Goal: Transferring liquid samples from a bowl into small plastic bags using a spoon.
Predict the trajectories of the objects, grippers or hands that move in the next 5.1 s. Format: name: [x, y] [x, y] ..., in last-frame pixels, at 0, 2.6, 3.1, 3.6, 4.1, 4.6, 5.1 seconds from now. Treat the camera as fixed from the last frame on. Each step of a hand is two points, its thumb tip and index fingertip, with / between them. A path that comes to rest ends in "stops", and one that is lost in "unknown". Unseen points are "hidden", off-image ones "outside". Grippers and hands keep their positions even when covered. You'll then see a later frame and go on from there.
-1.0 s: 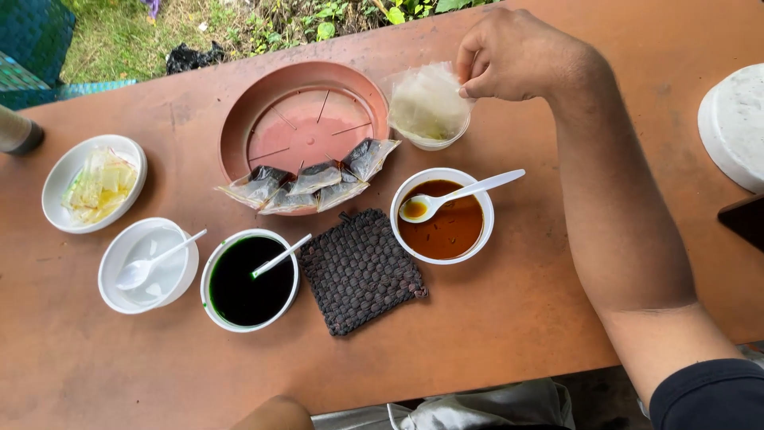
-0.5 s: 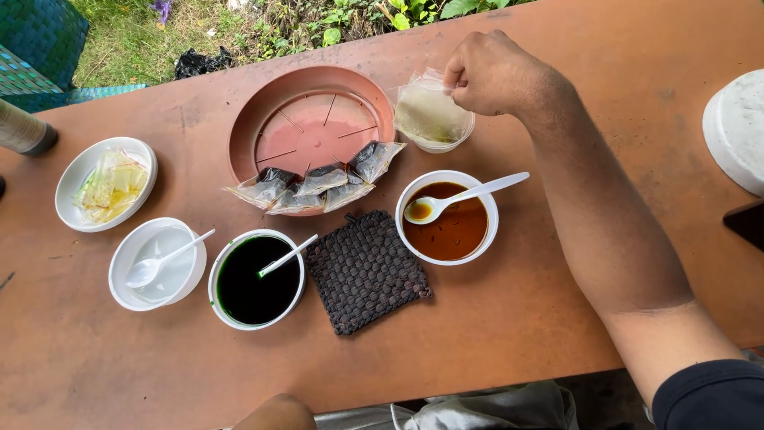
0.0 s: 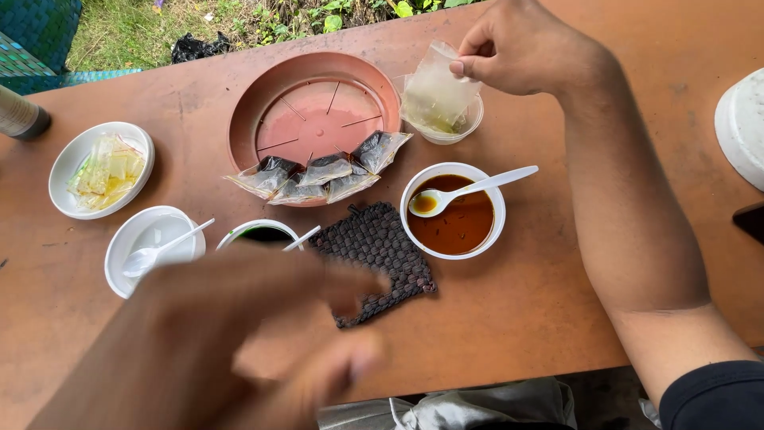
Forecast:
small clear zip bag: [444, 81] [440, 102] [434, 118] [450, 135] [455, 134] [432, 92] [435, 70]
right hand: [455, 69]/[474, 87] [382, 144]/[406, 108] [393, 141]/[412, 113] [388, 130]/[404, 101] [389, 119]/[400, 89] [427, 83]/[460, 108] [439, 57]/[456, 62]

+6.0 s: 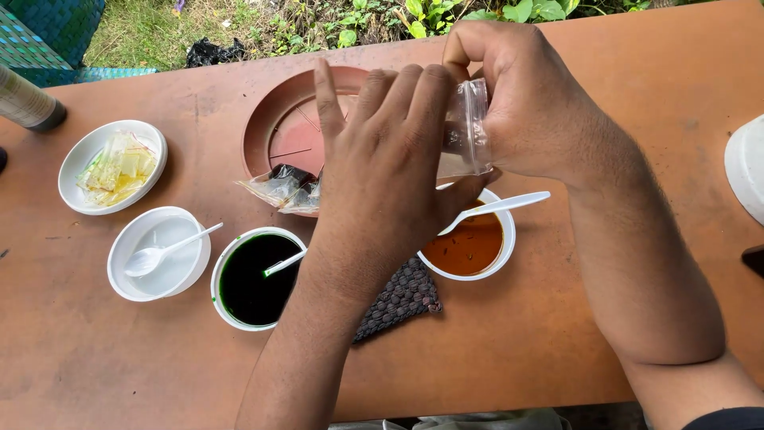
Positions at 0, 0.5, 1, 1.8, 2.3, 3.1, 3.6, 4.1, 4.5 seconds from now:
small clear zip bag: [466, 129] [481, 147] [482, 151] [444, 199] [431, 245] [437, 247] [439, 251] stops
white plastic spoon: [482, 210] [482, 210] [482, 210] [482, 210] [490, 214] [488, 203] [507, 198] [511, 206] [512, 210]
left hand: [490, 176]/[445, 96] [515, 175]/[466, 107] [510, 181]/[472, 120] [489, 215]/[446, 195] [463, 270]/[421, 225] [482, 288]/[431, 216] [480, 287]/[429, 224] stops
right hand: [445, 121]/[471, 95] [460, 178]/[428, 119] [512, 119]/[462, 90] [513, 201]/[523, 162] [520, 207]/[523, 195] [534, 211]/[512, 203] [560, 184]/[540, 196] [560, 186]/[541, 200] [555, 190]/[537, 205]

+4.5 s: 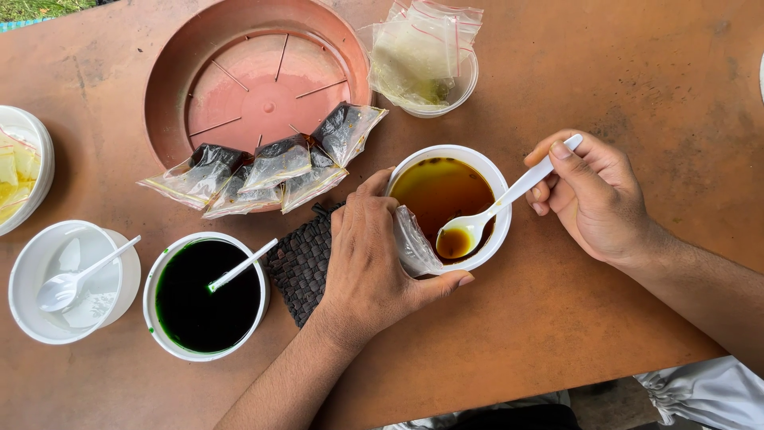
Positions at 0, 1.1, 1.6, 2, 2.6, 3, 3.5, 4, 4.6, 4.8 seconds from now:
small clear zip bag: [414, 244] [411, 244] [412, 245] [416, 248] [416, 251] [418, 252] [426, 270] [421, 265] [411, 256] [399, 245]
white plastic spoon: [504, 201] [504, 204] [523, 195] [521, 198] [492, 221] [476, 243] [468, 292] [484, 293] [483, 245] [513, 201]
left hand: [467, 282]/[399, 214] [460, 275]/[400, 215] [460, 277]/[411, 222] [463, 276]/[418, 224] [462, 277]/[419, 227] [463, 272]/[418, 225] [470, 296]/[430, 239] [466, 288]/[424, 240] [457, 277]/[414, 227] [449, 262]/[395, 221]
right hand: [555, 144]/[532, 165] [558, 142]/[537, 163] [584, 133]/[561, 150] [588, 142]/[560, 156] [565, 188]/[533, 187] [557, 234]/[507, 218] [526, 314]/[488, 277] [559, 307]/[521, 291] [571, 243]/[532, 222] [621, 173]/[577, 179]

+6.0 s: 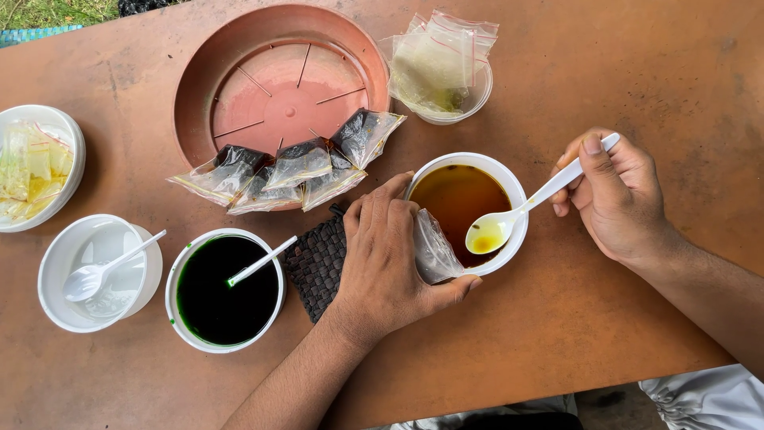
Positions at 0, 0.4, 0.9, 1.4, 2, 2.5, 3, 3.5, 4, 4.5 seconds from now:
white plastic spoon: [535, 199] [533, 203] [527, 207] [519, 209] [510, 214] [513, 209] [531, 196] [523, 211] [504, 238] [495, 266]
left hand: [481, 281]/[418, 219] [482, 281]/[418, 222] [481, 280]/[418, 219] [481, 281]/[418, 220] [481, 280]/[418, 218] [481, 277]/[418, 216] [472, 266]/[423, 216] [478, 269]/[429, 222] [482, 274]/[432, 224] [481, 285]/[434, 227]
right hand: [586, 139]/[566, 168] [581, 143]/[564, 173] [570, 152]/[550, 176] [558, 158]/[540, 182] [552, 164]/[533, 188] [559, 156]/[541, 180] [592, 138]/[566, 163] [588, 164]/[561, 180] [559, 228]/[527, 228] [549, 285]/[519, 280]

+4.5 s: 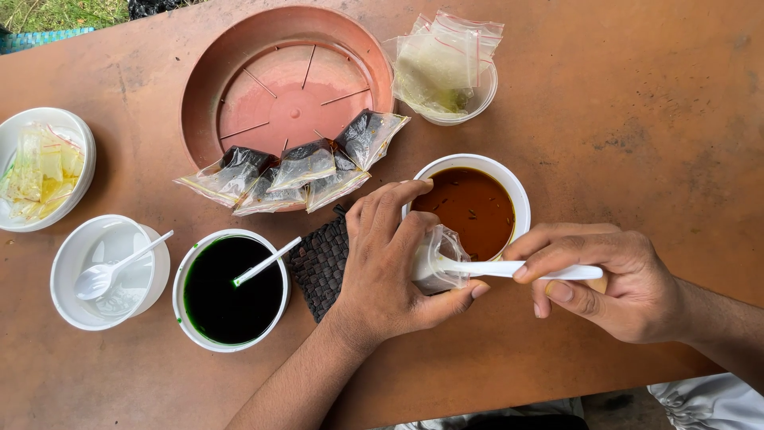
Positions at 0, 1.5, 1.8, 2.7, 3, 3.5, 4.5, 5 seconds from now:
white plastic spoon: [499, 269] [516, 194] [518, 197] [528, 210] [525, 214] [524, 216] [545, 204] [539, 209]
left hand: [485, 287]/[438, 230] [475, 271]/[420, 216] [487, 293]/[425, 216] [481, 286]/[424, 223] [482, 286]/[424, 222] [482, 285]/[424, 221] [476, 271]/[435, 226] [474, 269]/[438, 229]
right hand: [553, 288]/[523, 283] [572, 155]/[551, 169] [570, 156]/[550, 171] [569, 161]/[555, 179] [566, 163]/[550, 182] [567, 162]/[553, 180] [606, 153]/[582, 168] [603, 163]/[576, 175]

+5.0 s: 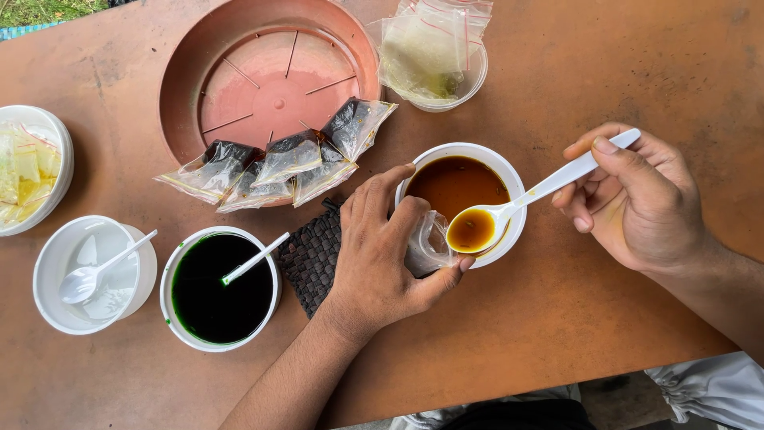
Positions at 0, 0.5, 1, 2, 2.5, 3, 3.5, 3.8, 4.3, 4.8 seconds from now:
white plastic spoon: [532, 195] [511, 214] [501, 240] [493, 259] [493, 232] [535, 165] [508, 185] [518, 189] [514, 202] [532, 190]
left hand: [467, 259]/[429, 219] [467, 259]/[429, 222] [469, 260]/[429, 215] [463, 266]/[433, 216] [466, 260]/[423, 212] [472, 270]/[408, 208] [476, 275]/[412, 193] [476, 275]/[410, 201] [482, 284]/[412, 205] [483, 284]/[414, 213]
right hand: [597, 145]/[570, 158] [571, 185]/[540, 193] [573, 235]/[505, 229] [550, 268]/[509, 266] [560, 232]/[514, 230] [603, 125]/[570, 143] [564, 140]/[532, 163] [569, 137]/[539, 166] [555, 152]/[525, 184] [586, 130]/[554, 166]

